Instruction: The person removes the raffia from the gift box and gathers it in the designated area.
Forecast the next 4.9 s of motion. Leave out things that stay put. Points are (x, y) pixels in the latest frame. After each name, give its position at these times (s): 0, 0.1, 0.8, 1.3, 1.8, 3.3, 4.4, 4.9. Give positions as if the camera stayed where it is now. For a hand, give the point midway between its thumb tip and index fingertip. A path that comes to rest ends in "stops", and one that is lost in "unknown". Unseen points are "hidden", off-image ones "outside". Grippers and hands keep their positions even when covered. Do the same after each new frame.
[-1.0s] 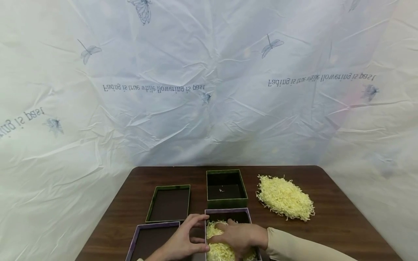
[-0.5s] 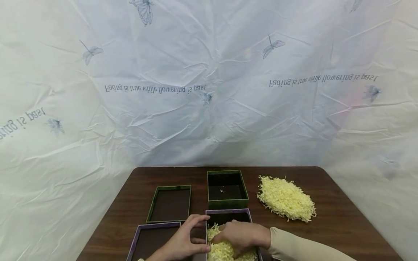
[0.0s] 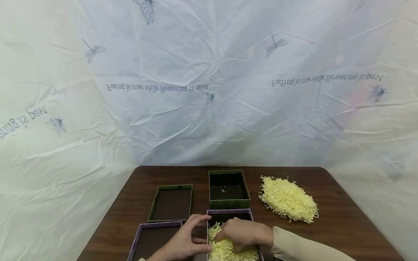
bunch of yellow shredded raffia: (229, 247) (229, 246) (230, 238) (231, 232) (234, 222) (278, 219) (300, 238) (306, 244)
right hand: (224, 250) (225, 247) (229, 230) (231, 222) (238, 211) (285, 207) (303, 231) (308, 238)

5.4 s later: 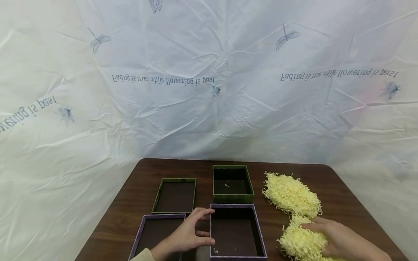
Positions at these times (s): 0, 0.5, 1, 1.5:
right hand: (315, 244) (311, 249) (310, 252) unknown

